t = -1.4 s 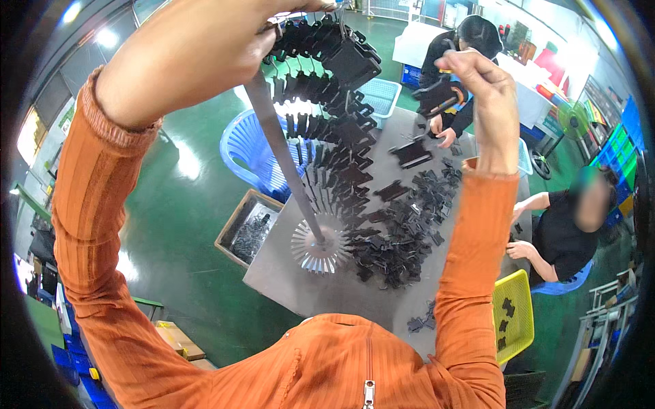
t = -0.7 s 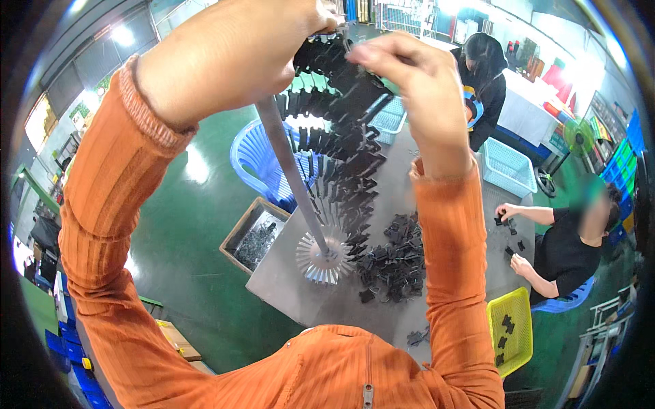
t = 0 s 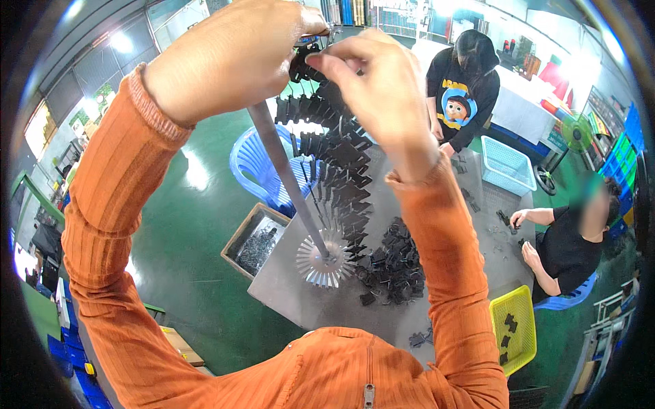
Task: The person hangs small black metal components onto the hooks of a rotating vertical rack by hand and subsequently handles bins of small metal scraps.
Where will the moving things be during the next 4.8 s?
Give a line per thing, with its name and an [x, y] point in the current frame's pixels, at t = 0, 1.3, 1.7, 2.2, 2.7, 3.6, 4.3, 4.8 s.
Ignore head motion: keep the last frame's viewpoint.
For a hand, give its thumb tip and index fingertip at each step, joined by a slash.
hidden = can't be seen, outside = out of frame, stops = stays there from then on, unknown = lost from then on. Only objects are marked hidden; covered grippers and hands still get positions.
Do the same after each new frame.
metal pole rack with slotted discs: [287, 176] [270, 174] [276, 176] [286, 164] [285, 169] [272, 165] stops
left hand: [284, 50]/[322, 22] [271, 52]/[313, 22] [273, 52]/[313, 26] [275, 51]/[317, 32] [267, 61]/[303, 28] [241, 52]/[285, 24] [246, 53]/[273, 38] [249, 57]/[294, 36]
right hand: [324, 62]/[332, 58] [337, 64]/[348, 63] [439, 67]/[434, 69] [334, 49]/[337, 42] [435, 57]/[443, 53] [456, 66]/[456, 64] [347, 50]/[342, 54] [407, 59]/[414, 55]

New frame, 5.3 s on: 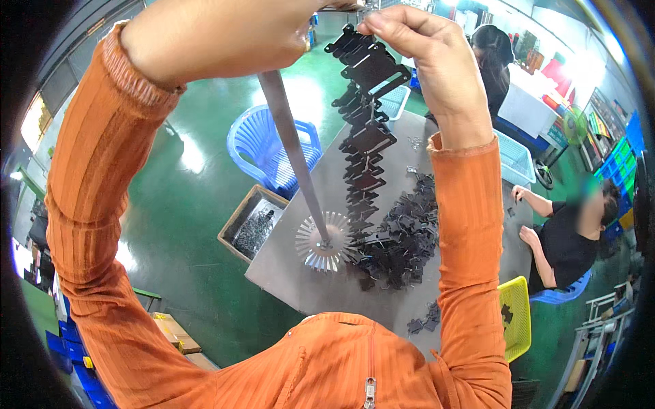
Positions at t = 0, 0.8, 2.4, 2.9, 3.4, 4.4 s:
metal pole rack with slotted discs: [295, 155] [291, 143] hidden hidden hidden [267, 172]
left hand: [284, 26]/[304, 20] [249, 30]/outside unknown
right hand: [372, 21]/[362, 27] [440, 58]/[441, 50] [499, 58]/[497, 64] [440, 250]/[445, 251] [443, 225]/[448, 222] [443, 74]/[433, 71]

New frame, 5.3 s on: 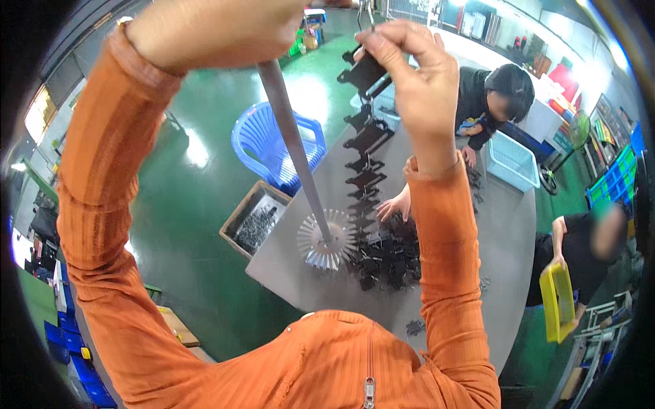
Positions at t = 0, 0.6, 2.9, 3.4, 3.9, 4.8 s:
metal pole rack with slotted discs: [297, 151] [315, 143] [198, 127] [115, 159] [102, 195] [96, 229]
chain of black metal plates: [370, 141] [463, 179] hidden hidden hidden hidden
left hand: [291, 13]/[334, 5] outside unknown
right hand: [369, 41]/[366, 43] [496, 92]/[496, 89] [171, 49]/[182, 57] [100, 142]/[105, 143] [89, 195]/[95, 193] [81, 230]/[85, 223]

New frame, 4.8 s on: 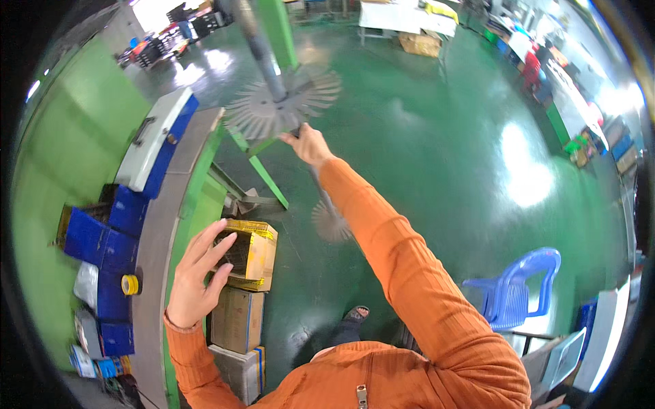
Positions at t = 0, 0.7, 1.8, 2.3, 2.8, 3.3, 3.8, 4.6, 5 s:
brown-rimmed bin of metal hooks: [440, 338] [440, 338] [444, 348] [449, 353] [453, 302] [442, 268] [436, 263] [450, 311] [443, 344]
black and yellow bin of metal hooks: hidden hidden hidden hidden [435, 350] [435, 350] [434, 357] [389, 365] [385, 369]
left hand: [223, 269]/[233, 236] [440, 265]/[457, 261] [435, 349]/[439, 351] [437, 324]/[440, 328] [420, 285]/[418, 270] [397, 255]/[402, 245] [387, 246]/[393, 236] [419, 282]/[428, 273] [416, 322]/[425, 315]
right hand: [280, 135]/[296, 126] [433, 375]/[433, 376] [415, 355]/[405, 349] [412, 360]/[409, 359] [413, 323]/[407, 325] [418, 347]/[400, 341] [410, 354]/[408, 354] [367, 389]/[366, 389] [364, 394]/[364, 393]

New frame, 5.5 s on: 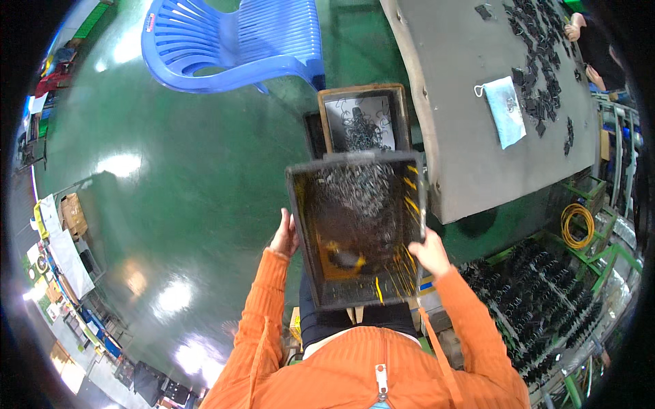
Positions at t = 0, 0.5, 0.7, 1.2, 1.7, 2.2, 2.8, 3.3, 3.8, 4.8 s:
metal rack full of black parts: [517, 315] [517, 315] [517, 315] [517, 315] [517, 315] [517, 315] [517, 315] [517, 315] [517, 315] [527, 366]
brown-rimmed bin of metal hooks: [363, 125] [360, 101] [360, 109] hidden hidden hidden hidden hidden hidden hidden
black and yellow bin of metal hooks: [358, 227] [374, 188] [373, 197] [354, 150] [353, 147] [346, 152] [375, 146] [404, 165] stops
left hand: [291, 210]/[309, 208] [328, 163]/[325, 157] [332, 167]/[330, 161] [298, 159]/[305, 153] [315, 162]/[309, 152] [307, 163]/[305, 151] [321, 154]/[310, 147] [323, 133]/[315, 126] [471, 173]/[465, 163] [472, 191]/[465, 183]
right hand: [412, 246]/[412, 225] [426, 208]/[423, 193] [426, 219]/[423, 203] [408, 162]/[410, 147] [410, 156]/[408, 145] [396, 159]/[406, 128] [367, 228]/[371, 207] [487, 345]/[498, 333] [534, 399]/[536, 400] [545, 399]/[549, 395]

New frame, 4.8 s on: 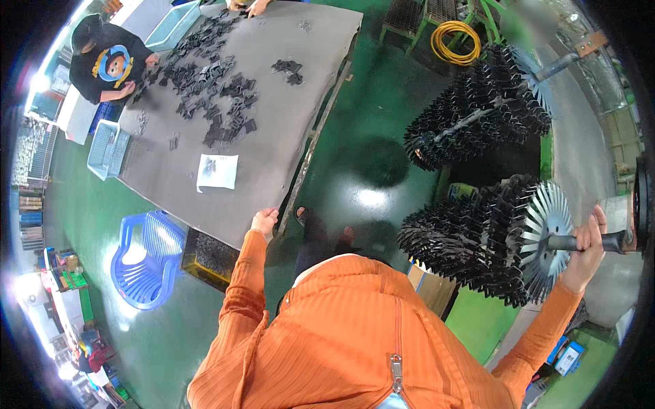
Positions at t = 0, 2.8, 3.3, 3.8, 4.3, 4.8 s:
metal rack full of black parts: [486, 240] [223, 44] [185, 76] [118, 135] [100, 204] [103, 220]
left hand: [273, 212]/[273, 211] [210, 197]/[215, 182] [225, 218]/[225, 203] [201, 306]/[198, 313] unknown

